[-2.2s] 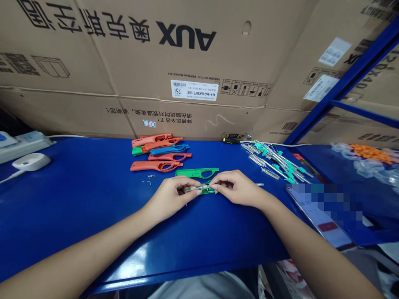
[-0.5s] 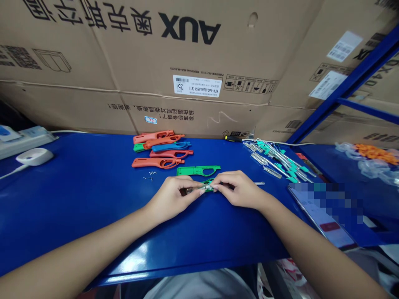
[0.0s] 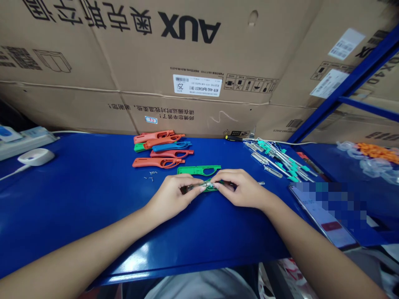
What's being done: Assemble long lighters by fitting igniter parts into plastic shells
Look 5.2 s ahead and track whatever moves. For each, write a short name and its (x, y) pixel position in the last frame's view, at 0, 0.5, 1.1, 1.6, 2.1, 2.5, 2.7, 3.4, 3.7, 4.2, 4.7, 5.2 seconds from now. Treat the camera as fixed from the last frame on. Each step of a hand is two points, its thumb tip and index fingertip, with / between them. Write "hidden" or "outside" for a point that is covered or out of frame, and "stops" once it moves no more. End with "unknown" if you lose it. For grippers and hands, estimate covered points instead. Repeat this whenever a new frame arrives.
left hand: (205, 188)/(208, 186) (205, 189)/(208, 187) (204, 190)/(208, 186) (202, 186)/(207, 181) (201, 185)/(204, 179) (202, 186)/(205, 180) (199, 186)/(201, 182) (194, 190)/(198, 189) (192, 189)/(197, 188) (194, 190)/(197, 190) (196, 190)/(199, 186) (195, 193)/(197, 188)
right hand: (215, 186)/(210, 187) (215, 185)/(212, 185) (212, 185)/(211, 188) (212, 177)/(210, 184) (211, 179)/(209, 182) (210, 180)/(209, 184) (212, 181)/(210, 178) (216, 182)/(210, 180) (214, 189)/(204, 184) (215, 207)/(199, 190) (217, 185)/(207, 180) (217, 191)/(215, 189)

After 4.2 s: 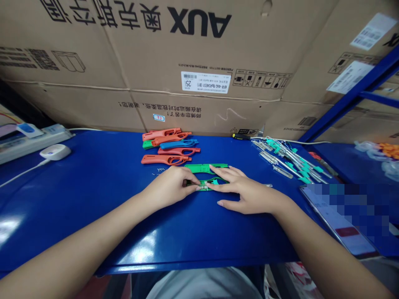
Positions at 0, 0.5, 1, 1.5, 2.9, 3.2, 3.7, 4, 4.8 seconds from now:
green lighter shell cover half: (204, 169) (204, 169) (204, 169) (204, 169) (204, 169) (204, 169) (204, 169) (204, 169) (213, 170)
left hand: (200, 187)/(203, 187) (203, 188)/(206, 183) (202, 190)/(203, 186) (203, 191)/(209, 188) (193, 189)/(195, 190) (193, 188)/(195, 189) (192, 188)/(194, 188) (192, 188)/(195, 189) (201, 191)/(203, 188)
right hand: (221, 205)/(206, 188) (224, 184)/(213, 178) (223, 190)/(222, 187) (224, 187)/(223, 188) (236, 184)/(236, 189) (239, 183)/(236, 191) (230, 181)/(233, 185) (229, 185)/(234, 187) (232, 175)/(229, 173)

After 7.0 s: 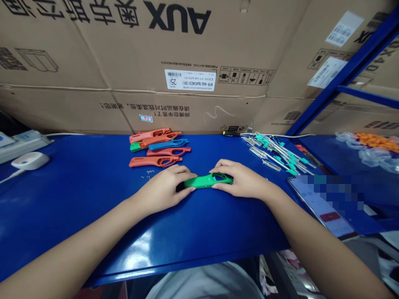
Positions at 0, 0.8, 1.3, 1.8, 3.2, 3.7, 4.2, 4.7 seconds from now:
green lighter shell base half: (204, 185) (201, 185) (200, 183) (200, 185) (198, 181) (198, 188) (196, 183) (196, 178)
green lighter shell cover half: (204, 181) (201, 181) (200, 180) (200, 182) (198, 178) (198, 186) (196, 181) (196, 176)
left hand: (195, 187)/(202, 180) (186, 189)/(192, 183) (194, 186)/(193, 182) (196, 188)/(193, 187) (197, 176)/(190, 188) (201, 194)/(200, 190) (194, 191)/(194, 185) (191, 184)/(194, 178)
right hand: (214, 188)/(208, 177) (210, 187)/(203, 174) (211, 184)/(204, 180) (212, 185)/(206, 186) (213, 178)/(210, 172) (210, 188)/(203, 181) (212, 186)/(206, 178) (217, 178)/(215, 178)

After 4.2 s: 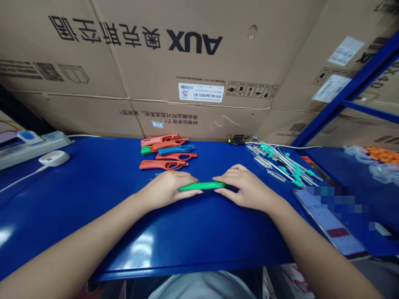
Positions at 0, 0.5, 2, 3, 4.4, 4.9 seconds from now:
metal igniter tube with teal fittings: (236, 181) (236, 179) (233, 178) (233, 183) (242, 176) (244, 182)
green lighter shell base half: (202, 188) (201, 183) (200, 180) (200, 187) (203, 185) (204, 186)
green lighter shell cover half: (202, 185) (201, 181) (200, 176) (200, 185) (203, 182) (204, 183)
left hand: (200, 195)/(200, 189) (196, 188)/(200, 183) (191, 178)/(198, 171) (203, 194)/(197, 197) (195, 190)/(200, 181) (195, 187)/(196, 182)
right hand: (217, 191)/(212, 183) (222, 184)/(220, 184) (223, 180)/(222, 183) (222, 187)/(225, 191) (227, 180)/(228, 179) (224, 166)/(226, 173)

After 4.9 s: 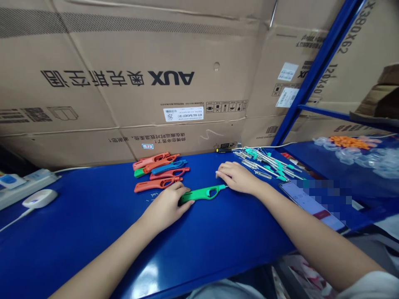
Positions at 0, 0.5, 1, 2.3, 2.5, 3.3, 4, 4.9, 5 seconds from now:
black and yellow screwdriver: (228, 150) (224, 150) (224, 153) (161, 182) (163, 176) (166, 177) (212, 167) (216, 170) (216, 170)
small silver screw: hidden hidden hidden hidden hidden (148, 198) (185, 179) (190, 184) (190, 185)
left hand: (192, 200)/(193, 194) (194, 205)/(198, 197) (196, 208)/(200, 196) (194, 208)/(200, 200) (195, 206)/(201, 200) (194, 207)/(200, 198) (199, 209)/(187, 183) (191, 207)/(171, 200) (194, 206)/(178, 187)
right hand: (216, 174)/(218, 180) (224, 154)/(221, 148) (224, 154)/(220, 148) (162, 174)/(169, 169) (167, 163)/(176, 159) (169, 165)/(178, 162) (221, 158)/(226, 155) (224, 160)/(229, 158) (225, 161)/(229, 159)

